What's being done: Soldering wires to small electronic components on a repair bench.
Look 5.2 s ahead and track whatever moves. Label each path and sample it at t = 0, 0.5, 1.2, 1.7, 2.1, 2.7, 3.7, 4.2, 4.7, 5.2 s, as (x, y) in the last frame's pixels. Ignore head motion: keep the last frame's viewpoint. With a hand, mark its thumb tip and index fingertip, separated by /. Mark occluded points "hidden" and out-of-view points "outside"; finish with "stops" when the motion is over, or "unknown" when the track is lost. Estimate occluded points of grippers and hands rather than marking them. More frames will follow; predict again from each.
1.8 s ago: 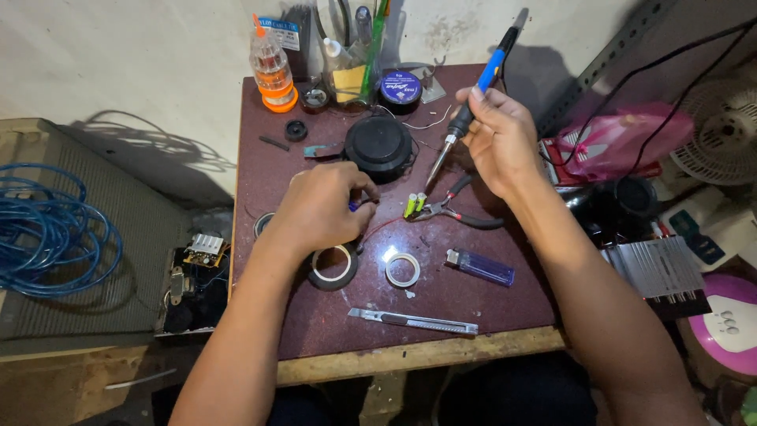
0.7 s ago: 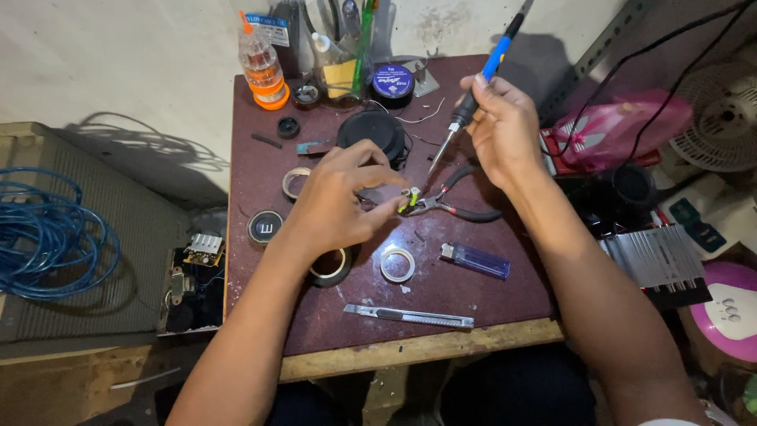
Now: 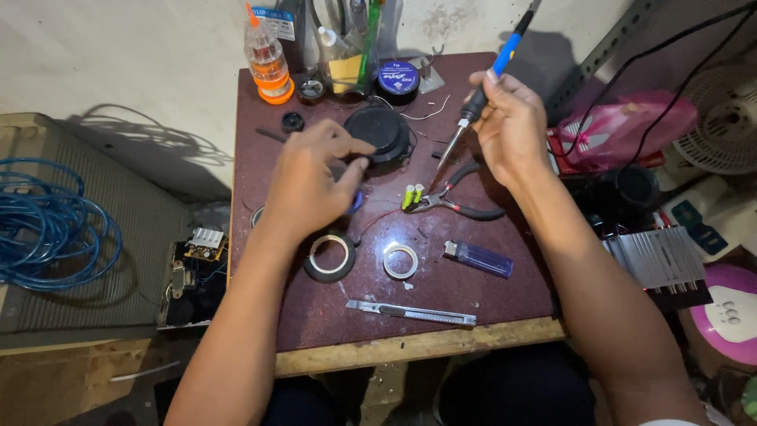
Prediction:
blue and black soldering iron: (478, 101) (483, 85) (523, 53) (560, 50) (567, 48) (569, 48) (541, 55) (542, 55) (539, 54) (532, 58)
short thin piece of wire: hidden hidden hidden hidden hidden hidden (368, 151) (362, 141) (390, 172) (403, 168)
left hand: (363, 163)/(373, 154) (330, 133)/(337, 122) (359, 134)/(363, 126) (418, 126)/(419, 130) (424, 120)/(421, 131) (429, 132)/(424, 125) (361, 135)/(369, 108) (370, 153)/(374, 150) (391, 179)/(387, 171) (405, 174)/(397, 171)
right hand: (487, 78)/(476, 80) (499, 68)/(485, 72) (541, 53)/(534, 49) (579, 49)/(568, 56) (584, 52)/(577, 55) (587, 53)/(582, 52) (561, 56)/(562, 50) (559, 57)/(560, 47) (554, 55)/(557, 44) (556, 56)/(548, 49)

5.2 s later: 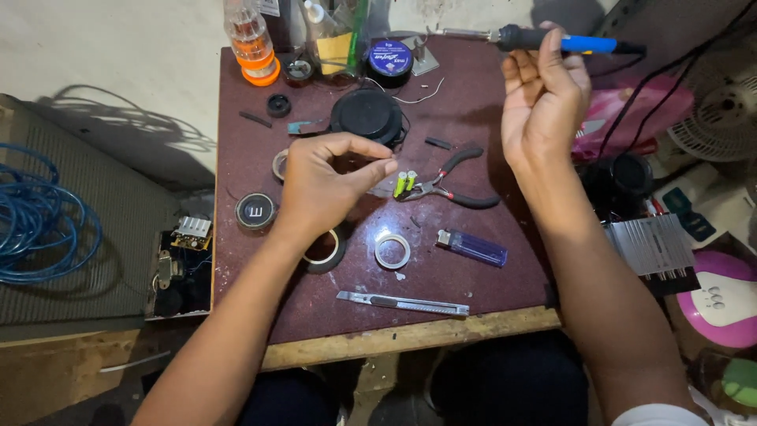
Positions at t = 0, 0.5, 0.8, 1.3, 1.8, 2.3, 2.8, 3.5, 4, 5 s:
blue and black soldering iron: (530, 39) (533, 41) (533, 42) (496, 64) (486, 73) (469, 85) (458, 93) (453, 93) (459, 91) (453, 94)
short thin piece of wire: (394, 156) (389, 149) (389, 154) (394, 168) stops
left hand: (396, 163)/(388, 159) (367, 145)/(375, 123) (370, 152)/(377, 146) (385, 170)/(390, 171) stops
right hand: (555, 37)/(547, 30) (559, 35)/(550, 28) (558, 36)/(551, 30) (520, 44)/(498, 49) (503, 51)/(486, 59) (481, 60)/(469, 69) (465, 69)/(456, 78) (457, 73)/(450, 80) (469, 64)/(459, 78) (457, 72)/(452, 82)

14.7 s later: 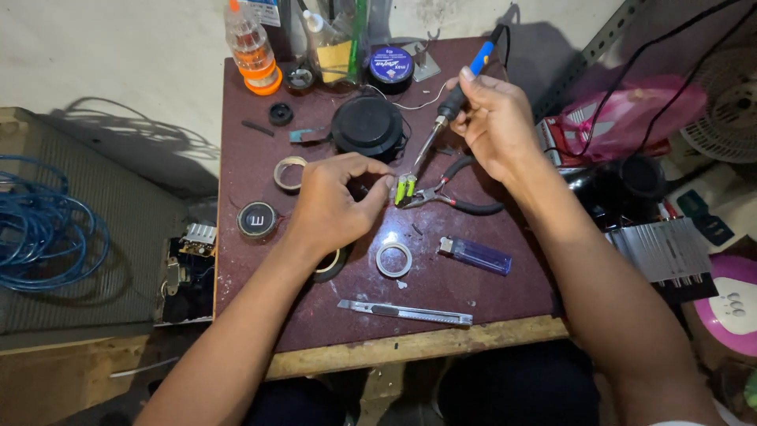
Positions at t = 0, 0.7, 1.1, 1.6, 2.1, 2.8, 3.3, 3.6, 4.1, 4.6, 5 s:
blue and black soldering iron: (458, 97) (473, 89) (476, 84) (493, 58) (497, 60) (488, 64) (498, 63) (500, 67) (503, 67) stops
left hand: (388, 178)/(393, 178) (386, 169)/(391, 167) (357, 148)/(371, 145) (359, 167)/(380, 157) (411, 198)/(406, 177) (412, 202)/(411, 182) (409, 199)/(411, 183) (411, 201)/(412, 187) (411, 201)/(411, 183) (403, 184)/(396, 165) (379, 160)/(395, 154)
right hand: (459, 74)/(452, 88) (483, 59)/(461, 71) (492, 59)/(471, 66) (507, 47)/(492, 52) (521, 47)/(514, 60) (510, 54)/(508, 52) (520, 57)/(519, 55) (522, 59)/(522, 57) (525, 60)/(523, 60) stops

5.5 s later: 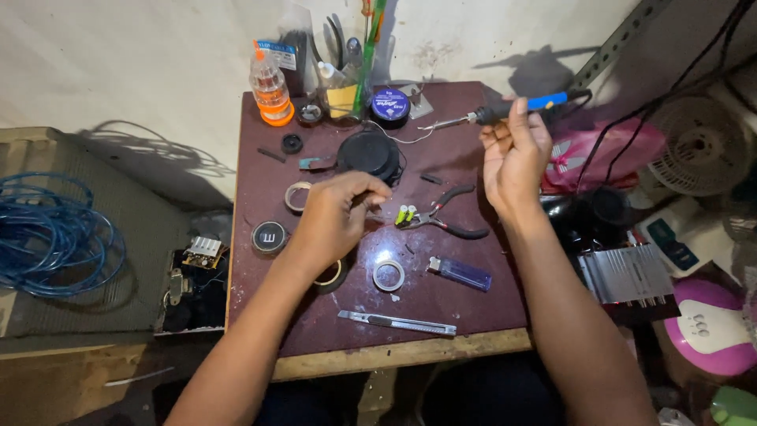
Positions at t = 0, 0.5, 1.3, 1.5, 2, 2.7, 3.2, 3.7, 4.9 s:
blue and black soldering iron: (499, 111) (465, 131) (460, 137) (458, 137) (456, 140) stops
left hand: (382, 196)/(390, 196) (383, 201)/(397, 201) (394, 197)/(403, 150) (395, 206)/(399, 145) stops
right hand: (522, 101)/(512, 107) (476, 110)/(461, 118) (468, 113)/(454, 122) (467, 113)/(454, 122) (465, 118)/(454, 129) (461, 119)/(451, 129) stops

